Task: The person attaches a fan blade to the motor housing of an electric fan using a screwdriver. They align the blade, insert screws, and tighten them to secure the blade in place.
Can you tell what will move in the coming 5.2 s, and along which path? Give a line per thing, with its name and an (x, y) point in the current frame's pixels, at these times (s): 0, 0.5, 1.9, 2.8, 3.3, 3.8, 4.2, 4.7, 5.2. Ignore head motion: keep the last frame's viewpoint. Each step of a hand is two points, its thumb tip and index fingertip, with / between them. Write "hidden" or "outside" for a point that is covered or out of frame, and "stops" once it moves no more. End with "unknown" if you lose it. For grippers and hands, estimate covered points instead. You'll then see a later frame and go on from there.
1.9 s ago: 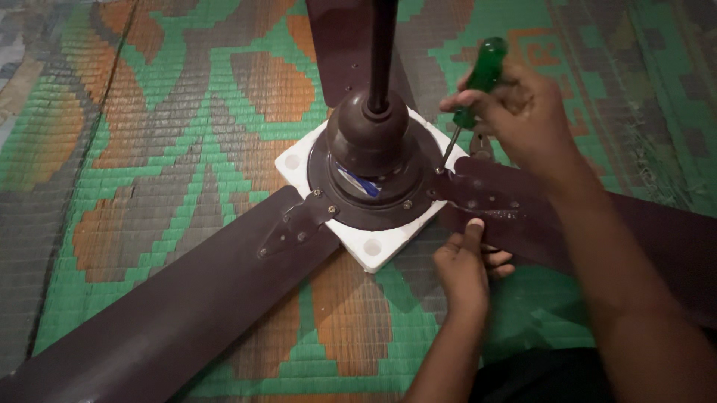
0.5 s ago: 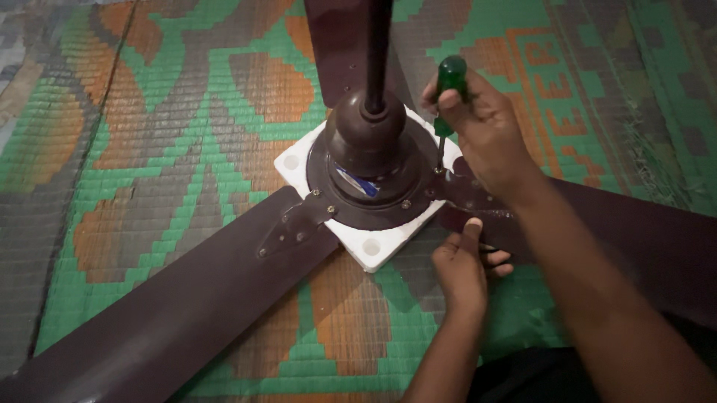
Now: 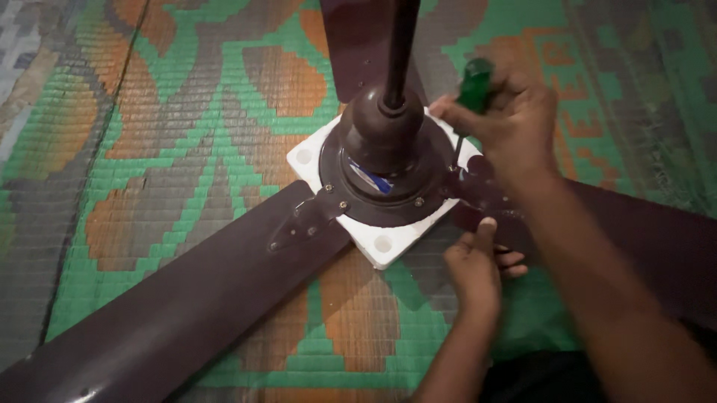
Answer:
green-handled screwdriver: (469, 106) (494, 110) (500, 99) (474, 101) (472, 106) (486, 105) (496, 97) (490, 101) (488, 101)
maroon fan blade: (625, 233) (625, 237) (630, 236) (635, 237) (635, 237) (633, 238) (633, 237) (640, 240) (646, 237)
right hand: (439, 104)/(458, 92) (462, 88)/(476, 92) (472, 86)/(494, 78) (464, 94)/(466, 71) (457, 98)/(482, 77) (469, 84)/(510, 79) (477, 79)/(498, 57) (504, 79)/(493, 61) (476, 89)/(519, 61)

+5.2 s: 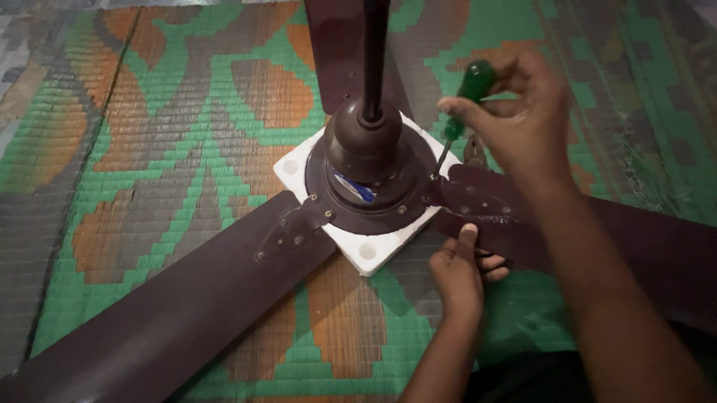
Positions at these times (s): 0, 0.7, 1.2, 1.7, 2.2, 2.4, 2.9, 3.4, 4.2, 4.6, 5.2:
green-handled screwdriver: (462, 112) (462, 115) (459, 115) (456, 118) (478, 116) (469, 119) (467, 112) (459, 115) (472, 119) (468, 109) (456, 112)
right hand: (449, 101)/(488, 74) (465, 91)/(459, 85) (454, 98)/(453, 81) (440, 103)/(476, 94) (442, 91)/(461, 85) (450, 91)/(459, 89) (466, 105)/(464, 84) (440, 113)/(476, 80) (432, 97)/(474, 86) (456, 82)/(450, 86) (437, 115)/(448, 95)

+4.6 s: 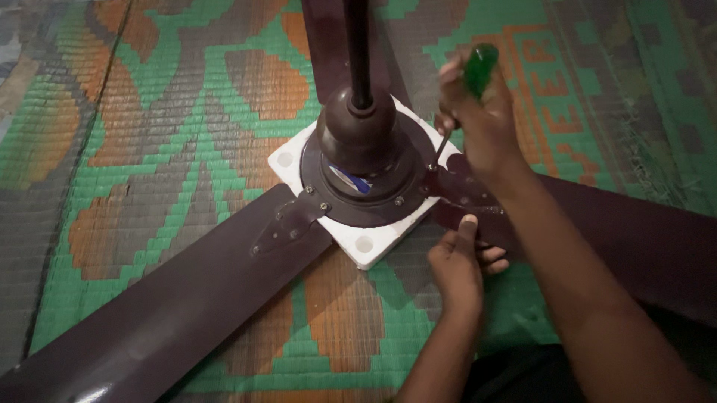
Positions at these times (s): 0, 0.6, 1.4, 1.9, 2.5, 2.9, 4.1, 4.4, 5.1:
green-handled screwdriver: (466, 97) (453, 100) (464, 104) (479, 107) (451, 98) (443, 103) (461, 108) (466, 107) (473, 102)
right hand: (453, 69)/(447, 73) (434, 104)/(445, 83) (424, 106)/(462, 87) (426, 93)/(484, 110) (437, 104)/(431, 98) (439, 115)/(421, 119) (429, 126)/(452, 117) (426, 120)/(455, 114) (418, 115)/(454, 106)

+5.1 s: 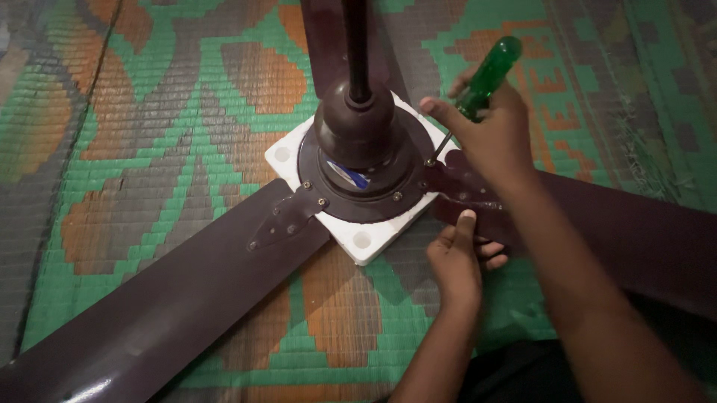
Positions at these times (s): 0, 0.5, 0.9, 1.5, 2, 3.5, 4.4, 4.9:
green-handled screwdriver: (475, 95) (475, 95) (461, 97) (462, 107) (470, 101) (462, 105) (453, 108) (467, 108)
maroon fan blade: (609, 229) (608, 230) (628, 234) (616, 234) (610, 232) (622, 237) (610, 235) (609, 237)
right hand: (419, 108)/(456, 100) (480, 79)/(467, 66) (451, 98)/(445, 86) (436, 107)/(460, 100) (444, 86)/(477, 97) (456, 113)/(446, 97) (429, 117)/(460, 98) (439, 109)/(467, 92)

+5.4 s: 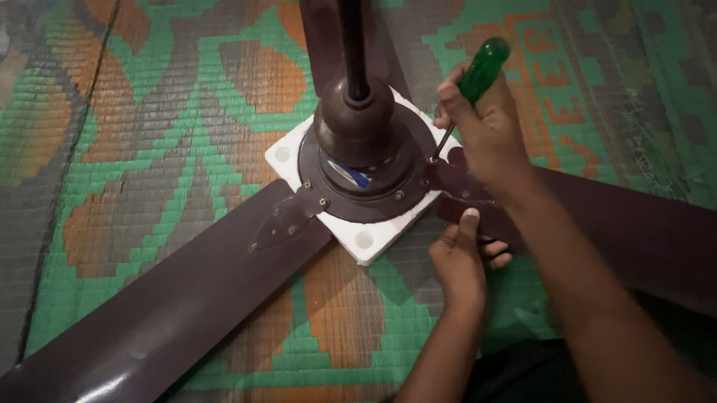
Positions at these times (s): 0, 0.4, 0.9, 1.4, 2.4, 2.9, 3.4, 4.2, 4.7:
green-handled screwdriver: (469, 94) (458, 98) (460, 103) (464, 107) (467, 104) (489, 101) (540, 71) (573, 52) (555, 58)
maroon fan blade: (612, 229) (612, 230) (616, 230) (620, 231) (623, 229) (623, 229) (629, 226) (676, 223) (676, 223)
left hand: (469, 210)/(482, 229) (469, 209)/(481, 230) (470, 210)/(480, 234) (467, 209)/(478, 231) (470, 208)/(481, 230) (467, 210)/(478, 230) (483, 227)/(467, 250) (386, 193)/(396, 184) (414, 191)/(413, 180)
right hand: (441, 90)/(445, 82) (464, 107)/(436, 89) (449, 116)/(443, 101) (452, 119)/(448, 109) (442, 118)/(453, 101) (453, 105)/(484, 104) (507, 65)/(529, 65) (533, 45)/(553, 49) (513, 58)/(539, 58)

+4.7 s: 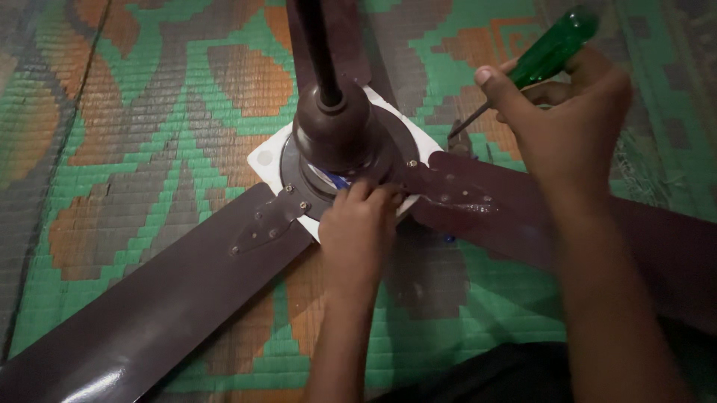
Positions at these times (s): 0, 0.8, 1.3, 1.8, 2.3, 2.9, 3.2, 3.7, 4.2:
green-handled screwdriver: (527, 69) (530, 74) (541, 73) (541, 69) (540, 70) (533, 72) stops
left hand: (395, 199)/(395, 188) (406, 180)/(399, 177) (403, 183)/(400, 179) (403, 184)/(399, 180) (402, 187)/(404, 179) (410, 186)/(406, 174) (409, 187)/(405, 173) (421, 189)/(401, 166) (412, 188)/(408, 182)
right hand: (485, 70)/(511, 70) (487, 73)/(512, 76) (497, 68)/(524, 66) (500, 71)/(531, 67) (494, 74)/(523, 74) (490, 75)/(518, 78) stops

